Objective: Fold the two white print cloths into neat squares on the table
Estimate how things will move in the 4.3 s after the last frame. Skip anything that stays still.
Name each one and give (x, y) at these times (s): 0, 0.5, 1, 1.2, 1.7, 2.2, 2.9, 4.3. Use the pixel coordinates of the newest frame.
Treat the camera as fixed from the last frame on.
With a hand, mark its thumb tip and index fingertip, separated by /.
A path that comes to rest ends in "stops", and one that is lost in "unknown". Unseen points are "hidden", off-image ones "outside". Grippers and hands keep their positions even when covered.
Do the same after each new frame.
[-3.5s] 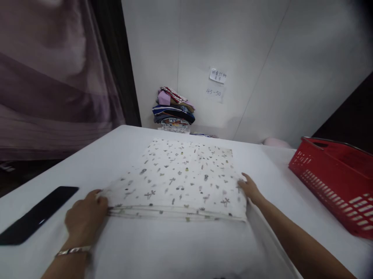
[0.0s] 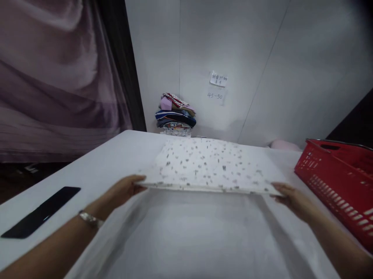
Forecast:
white print cloth: (207, 163) (202, 189) (205, 189) (205, 193) (204, 201) (198, 198) (193, 196) (193, 196)
right hand: (273, 189)/(272, 186) (283, 229)/(278, 229) (262, 229)/(258, 218) (233, 237)/(227, 217) (163, 239)/(162, 225) (141, 226)/(144, 230) (141, 226)/(142, 229) (139, 229)/(138, 228)

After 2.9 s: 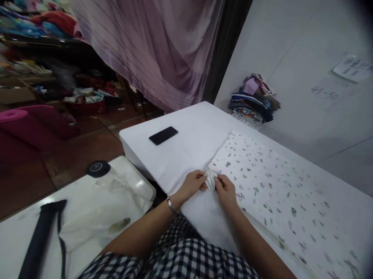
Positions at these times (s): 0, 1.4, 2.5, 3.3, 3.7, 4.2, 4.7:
left hand: (208, 177)/(207, 178) (207, 178)/(206, 179) (207, 178)/(205, 176) (207, 178)/(206, 180) (207, 179)/(207, 180) (202, 180)/(203, 173) (201, 181)/(203, 170)
right hand: (216, 179)/(214, 181) (214, 179)/(211, 178) (212, 180)/(208, 179) (211, 182)/(207, 180) (209, 182)/(207, 181) (214, 180)/(212, 179) (208, 182)/(206, 182)

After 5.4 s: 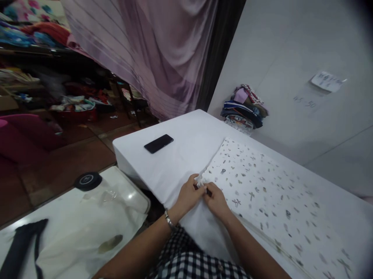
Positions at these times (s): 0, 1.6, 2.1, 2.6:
white print cloth: (268, 195) (260, 188) (261, 191) (259, 191)
left hand: (204, 187)/(200, 176) (196, 179)/(193, 170) (192, 180)/(189, 173) (189, 181)/(187, 174)
right hand: (207, 194)/(201, 191) outside unknown

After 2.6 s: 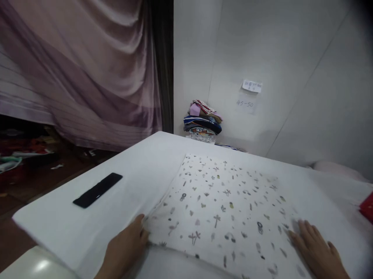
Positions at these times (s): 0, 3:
right hand: (299, 245)/(292, 234) (277, 175)/(281, 175)

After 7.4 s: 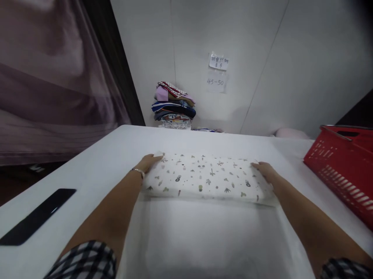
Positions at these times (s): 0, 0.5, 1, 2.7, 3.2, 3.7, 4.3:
white print cloth: (207, 178) (209, 177) (207, 176) (215, 178) (213, 200) (199, 211) (192, 214)
left hand: (164, 155)/(157, 155) (161, 153)/(158, 155) (158, 152)/(156, 154) (150, 181)/(146, 183) (140, 207)/(136, 202) (128, 228)/(125, 228) (133, 238)/(140, 229)
right hand: (251, 164)/(255, 164) (256, 160)/(256, 164) (254, 156)/(255, 161) unknown

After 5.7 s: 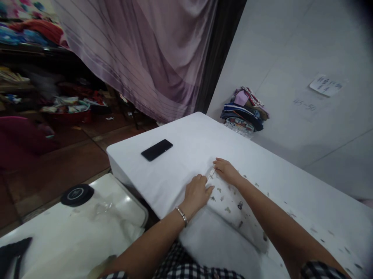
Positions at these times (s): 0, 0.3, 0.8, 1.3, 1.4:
left hand: (211, 188)/(207, 184) (208, 185)/(205, 187) (207, 182)/(204, 188) stops

